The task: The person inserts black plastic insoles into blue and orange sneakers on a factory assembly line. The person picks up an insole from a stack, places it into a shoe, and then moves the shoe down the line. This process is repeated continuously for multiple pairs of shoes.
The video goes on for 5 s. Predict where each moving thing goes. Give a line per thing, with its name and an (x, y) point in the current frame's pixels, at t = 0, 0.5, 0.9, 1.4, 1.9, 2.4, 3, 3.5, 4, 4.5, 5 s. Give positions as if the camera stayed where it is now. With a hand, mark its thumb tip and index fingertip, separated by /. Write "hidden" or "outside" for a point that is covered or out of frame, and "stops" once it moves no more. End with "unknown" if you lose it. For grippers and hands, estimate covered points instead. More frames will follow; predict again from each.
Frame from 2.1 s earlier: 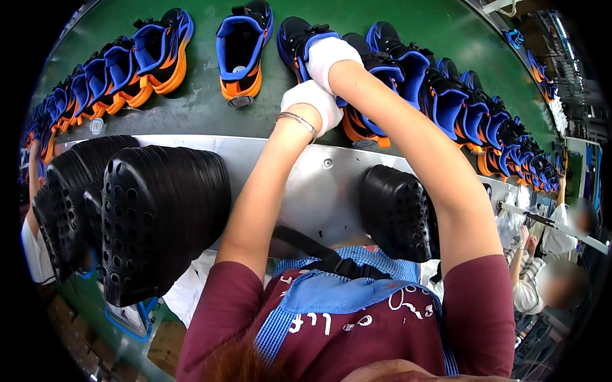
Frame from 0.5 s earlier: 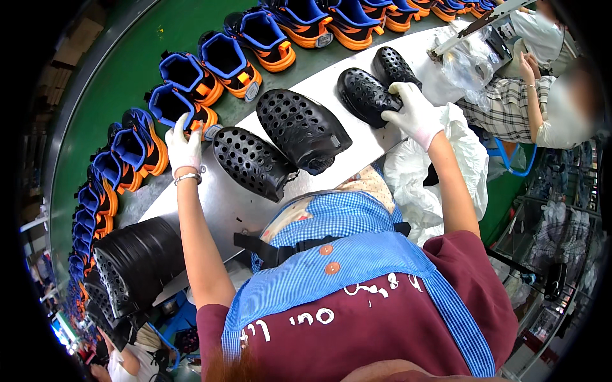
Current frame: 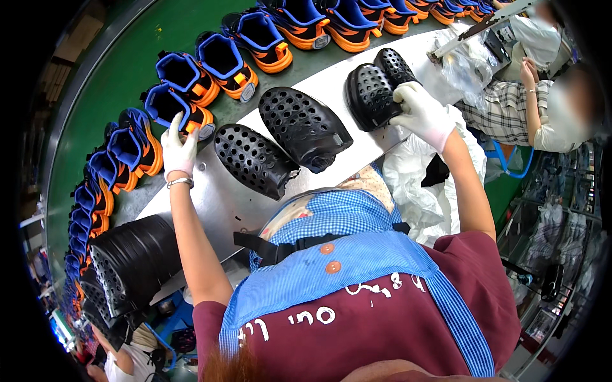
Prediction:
blue and orange sneaker: (226, 65) (226, 65) (226, 65) (226, 65) (226, 65) (226, 65) (226, 65) (153, 127) (154, 125) (160, 127) (160, 129)
black perforated plastic insole: (375, 93) (379, 82) (388, 81) (416, 78) (405, 81) (299, 72) (148, 146) (154, 134) hidden hidden hidden
black perforated plastic insole: hidden hidden hidden (387, 69) (369, 94) hidden hidden hidden hidden hidden hidden
left hand: (191, 128)/(177, 112) (188, 139)/(173, 121) (201, 83)/(204, 72) (372, 60)/(367, 72) (353, 100)/(338, 100) (270, 54)/(300, 51) (132, 140)/(141, 131) (171, 155)/(162, 145) (174, 142)/(169, 138) (183, 139)/(187, 144) (181, 140)/(181, 148)
right hand: (397, 121)/(397, 101) (401, 114)/(406, 94) (413, 111)/(418, 89) (427, 111)/(436, 88) (418, 116)/(424, 97) (348, 110)/(344, 63) (164, 155)/(184, 134) (157, 124)/(182, 109) (147, 144)/(161, 129) (156, 132)/(161, 125) (156, 132)/(156, 126)

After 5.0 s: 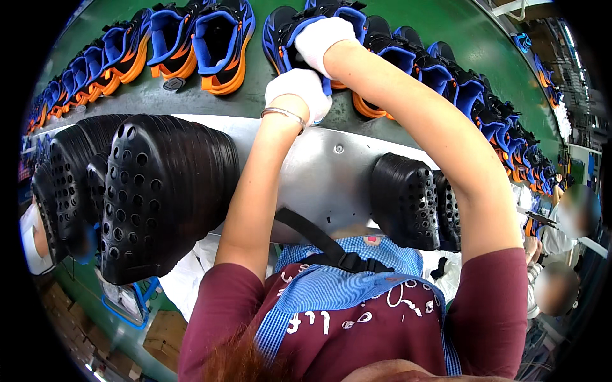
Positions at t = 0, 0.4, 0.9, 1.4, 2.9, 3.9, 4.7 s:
blue and orange sneaker: (292, 48) (292, 44) (272, 31) (201, 38) stops
blue and orange sneaker: (337, 14) (337, 14) (337, 14) (357, 71) (335, 72) (297, 52) (284, 48)
blue and orange sneaker: (384, 62) (384, 62) (359, 54) (345, 35) stops
black perforated plastic insole: hidden hidden hidden (473, 203) (399, 135) (329, 71) hidden
left hand: (327, 92)/(311, 94) (317, 90)/(301, 85) (342, 68)/(326, 53) (359, 97)/(339, 101) (403, 125)/(407, 102) (329, 95)/(314, 102) (329, 95)/(314, 97)
right hand: (310, 56)/(312, 49) (291, 45)/(300, 39) (370, 104)/(363, 93) (451, 112)/(447, 97) (428, 183)/(446, 154) (352, 73)/(376, 67) (308, 55)/(306, 49)

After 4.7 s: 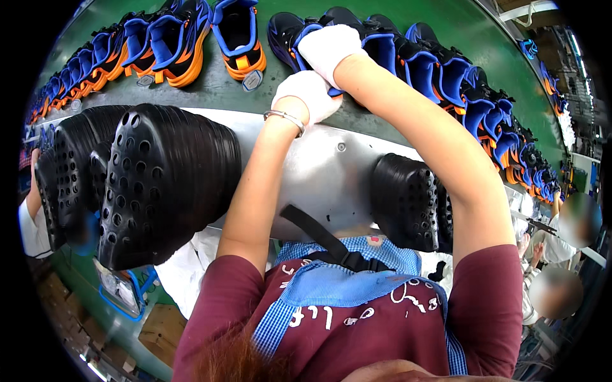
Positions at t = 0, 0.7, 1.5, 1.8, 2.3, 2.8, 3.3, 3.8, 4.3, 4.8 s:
blue and orange sneaker: (296, 48) (295, 50) (281, 56) (283, 42) (250, 34) stops
blue and orange sneaker: (346, 27) (346, 27) (346, 27) (331, 52) (341, 51) (343, 53) (346, 44) (346, 44) (346, 44) (341, 49)
blue and orange sneaker: (400, 56) (400, 56) (400, 56) (400, 56) (382, 60) (393, 65) stops
black perforated plastic insole: hidden hidden hidden hidden (464, 208) (465, 200) (493, 211) (421, 164) (398, 111) hidden
left hand: (339, 95)/(325, 97) (333, 91)/(314, 85) (273, 51)/(262, 49) (307, 31)/(287, 21) (376, 100)/(373, 82) (365, 98)/(362, 68) (433, 114)/(419, 82) (431, 127)/(424, 96) (382, 83)/(379, 79) (381, 112)/(378, 90)
right hand: (320, 55)/(318, 50) (303, 46)/(319, 47) (301, 50)/(301, 45) (360, 42)/(364, 42) (418, 115)/(416, 99) (455, 218)/(467, 204) (478, 233)/(501, 211) (429, 204)/(432, 170) (416, 133)/(423, 132) (360, 61)/(367, 60)

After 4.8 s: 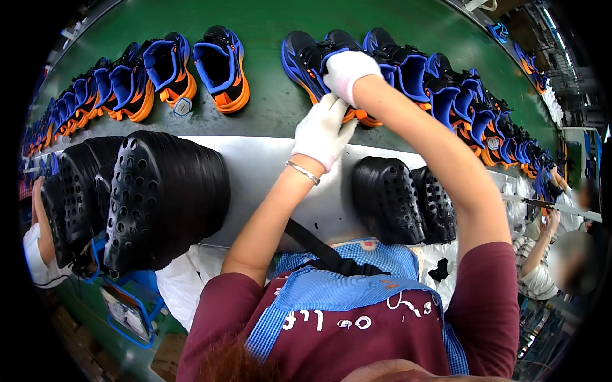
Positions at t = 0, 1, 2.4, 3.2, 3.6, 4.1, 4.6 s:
blue and orange sneaker: (312, 67) (310, 67) (253, 73) stops
blue and orange sneaker: (361, 67) (361, 67) (361, 67) (361, 67) (320, 61) (316, 63) (308, 66)
black perforated plastic insole: hidden hidden (495, 182) (367, 123) (366, 89) hidden hidden
left hand: (354, 121)/(347, 100) (340, 110)/(325, 105) (378, 127)/(374, 97) (369, 117)/(376, 112) (358, 117)/(346, 95) (350, 108)/(342, 103) (355, 109)/(333, 108)
right hand: (327, 76)/(335, 74) (344, 86)/(343, 70) (488, 207)/(504, 197) (384, 147)/(403, 140) (384, 98)/(401, 103) (326, 70)/(330, 67) (319, 66)/(321, 66)

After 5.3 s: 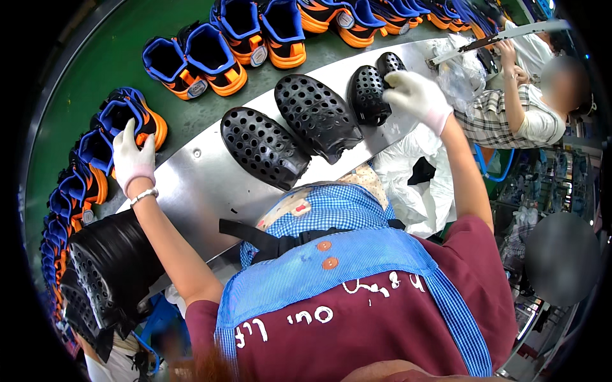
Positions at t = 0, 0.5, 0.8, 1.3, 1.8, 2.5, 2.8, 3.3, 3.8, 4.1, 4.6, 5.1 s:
blue and orange sneaker: (134, 117) (114, 137) stops
blue and orange sneaker: (174, 68) (174, 68) (174, 68) (174, 68) (174, 68) (165, 85) (162, 87) (162, 94) (150, 98) (144, 100) (138, 109) (138, 109)
black perforated plastic insole: (369, 94) (388, 81) (275, 91) (181, 121) (171, 88) hidden hidden hidden hidden hidden hidden hidden
black perforated plastic insole: hidden hidden hidden hidden hidden hidden hidden hidden (383, 69) (395, 74) (404, 73) (387, 44)
left hand: (147, 133)/(132, 121) (167, 120)/(153, 104) (195, 75)/(229, 49) (144, 114)/(158, 93) (141, 100)/(156, 92) (183, 105)/(180, 99) (194, 104)/(187, 108) (197, 107)/(189, 111) (174, 106)/(167, 118) (164, 115)/(149, 101) (176, 119)/(166, 108) (181, 103)/(176, 88)
right hand: (387, 95)/(390, 79) (394, 108)/(402, 80) (327, 141)/(309, 72) (206, 144)/(211, 108) (175, 94)/(203, 75) (162, 91)/(179, 79) (175, 89)/(177, 87) (160, 85)/(160, 83) (301, 8)/(299, 4) (403, 85)/(412, 73) (406, 94)/(420, 86) (401, 72)/(416, 55)

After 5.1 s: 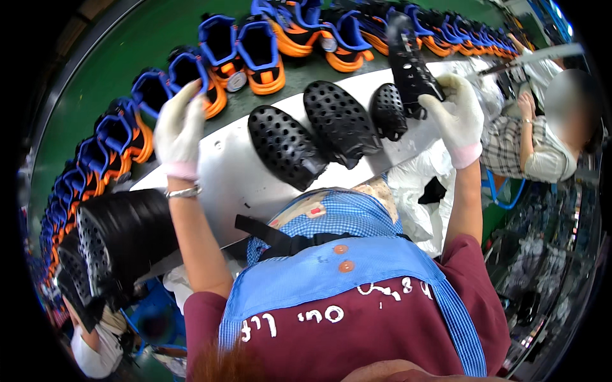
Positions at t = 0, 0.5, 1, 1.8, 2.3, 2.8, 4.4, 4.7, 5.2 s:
blue and orange sneaker: (196, 76) (196, 76) (196, 76) (173, 82) (175, 86) (179, 88) (179, 96) (168, 103) (176, 100)
black perforated plastic insole: (411, 67) (184, 108) (183, 88) (157, 74) (164, 93) hidden hidden hidden hidden
left hand: (201, 102)/(197, 86) (189, 101)/(210, 83) (185, 76)/(225, 74) (189, 92)/(171, 80) (203, 112)/(183, 99) (213, 107)/(200, 103) (209, 110)/(204, 117) (171, 112)/(156, 112) (171, 102)/(167, 100)
right hand: (421, 97)/(438, 81) (232, 119)/(241, 92) (205, 81)/(233, 79) (176, 57)/(200, 30) (188, 97)/(197, 69) (193, 90)/(192, 85) (173, 99)/(179, 91) (200, 87)/(203, 78) (173, 98)/(180, 92)

